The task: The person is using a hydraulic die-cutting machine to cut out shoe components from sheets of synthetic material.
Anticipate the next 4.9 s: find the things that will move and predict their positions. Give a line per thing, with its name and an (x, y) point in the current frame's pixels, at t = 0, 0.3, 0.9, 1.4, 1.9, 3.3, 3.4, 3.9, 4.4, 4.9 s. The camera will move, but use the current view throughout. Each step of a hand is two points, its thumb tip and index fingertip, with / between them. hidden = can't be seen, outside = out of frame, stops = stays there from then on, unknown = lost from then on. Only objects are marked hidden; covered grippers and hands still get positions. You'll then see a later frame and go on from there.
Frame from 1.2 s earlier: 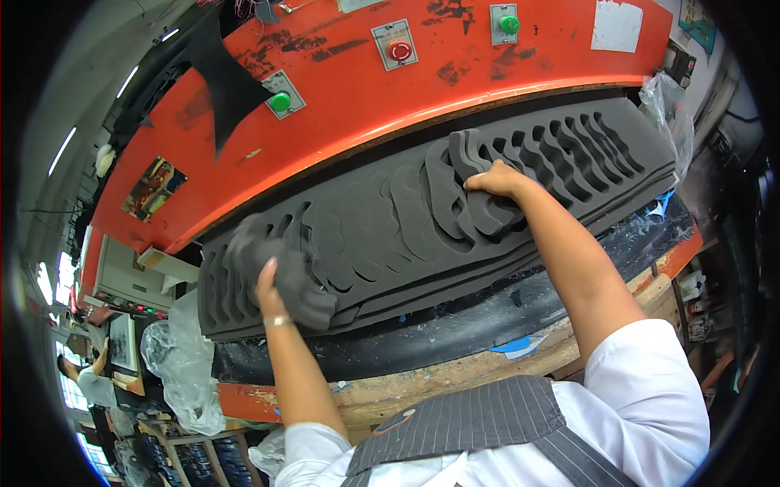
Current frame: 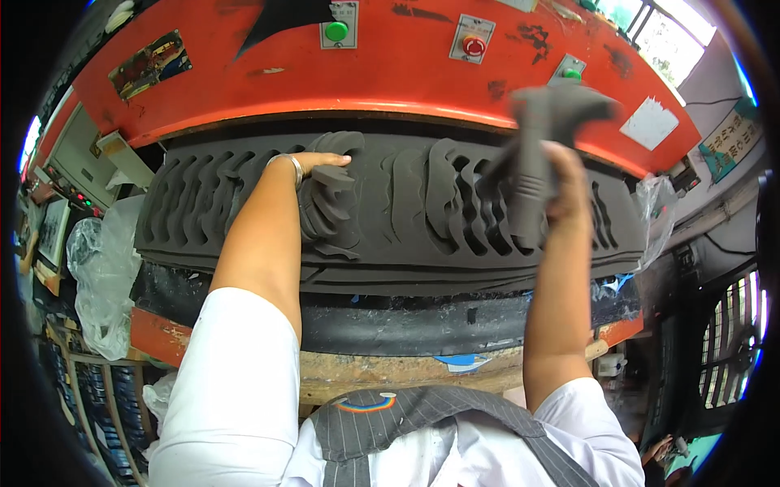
bunch of wavy gray foam pieces: (330, 201) (336, 198) (322, 190) (372, 192) (673, 184) hidden hidden hidden hidden hidden
bunch of wavy gray foam pieces: (536, 152) (420, 175) (414, 155) (423, 154) (698, 206) (641, 237) (644, 233) hidden hidden hidden
bunch of wavy gray foam pieces: hidden hidden hidden hidden hidden hidden hidden hidden (392, 209) (421, 208)
clear plastic bag: (656, 219) (656, 219) (656, 219) (656, 219) (656, 219) (647, 204) (652, 204) (654, 212) stops
left hand: (352, 161)/(338, 166) (349, 175)/(327, 178) (329, 166)/(309, 170) (435, 154)/(424, 137) (675, 176)/(678, 167) (641, 189)/(627, 203) (651, 192)/(635, 199) (488, 137)/(473, 134) (348, 175)/(324, 175) (359, 177)/(327, 187)
right hand: (547, 152)/(524, 148) (408, 169)/(421, 168) (397, 157)/(403, 164) (445, 159)/(451, 140) (700, 205)/(700, 194) (644, 253)/(645, 254) (643, 245)/(643, 247) (626, 212)/(623, 205) (383, 201)/(399, 182) (417, 193)/(410, 194)

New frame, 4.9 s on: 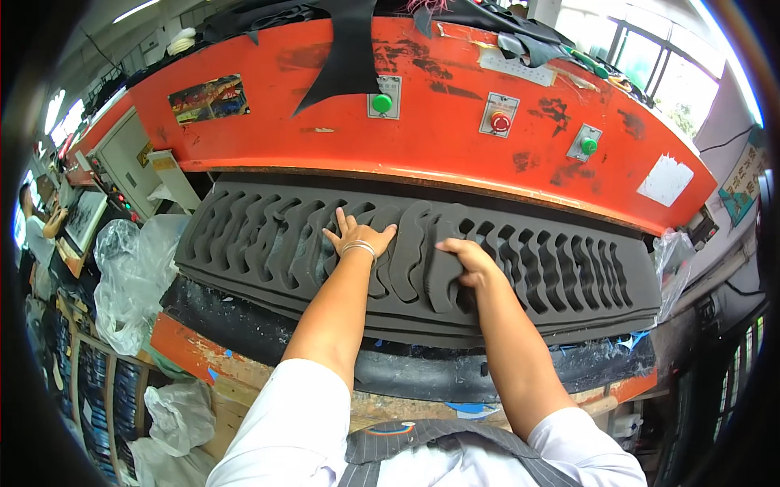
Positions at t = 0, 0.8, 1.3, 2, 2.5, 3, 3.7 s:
bunch of wavy gray foam pieces: (445, 258) (385, 238) (376, 226) (703, 265) (645, 275) (655, 301) hidden
small stack of wavy gray foam pieces: (379, 253) (339, 222) (338, 201) (654, 221) (692, 242) (663, 264) hidden
clear plastic bag: (672, 268) (672, 268) (672, 268) (672, 268) (672, 268) (675, 259) (707, 258)
left hand: (393, 227)/(363, 233) (352, 237)/(340, 225) (339, 214)/(336, 205) (493, 215)/(473, 201) (687, 221)/(681, 226) (672, 240)/(657, 226) (725, 155)/(733, 151)
right hand: (441, 245)/(436, 245) (372, 234)/(391, 230) (361, 218)/(362, 219) (691, 247)/(697, 247) (638, 283)/(639, 280) (651, 315)/(651, 313) (728, 245)/(729, 243)

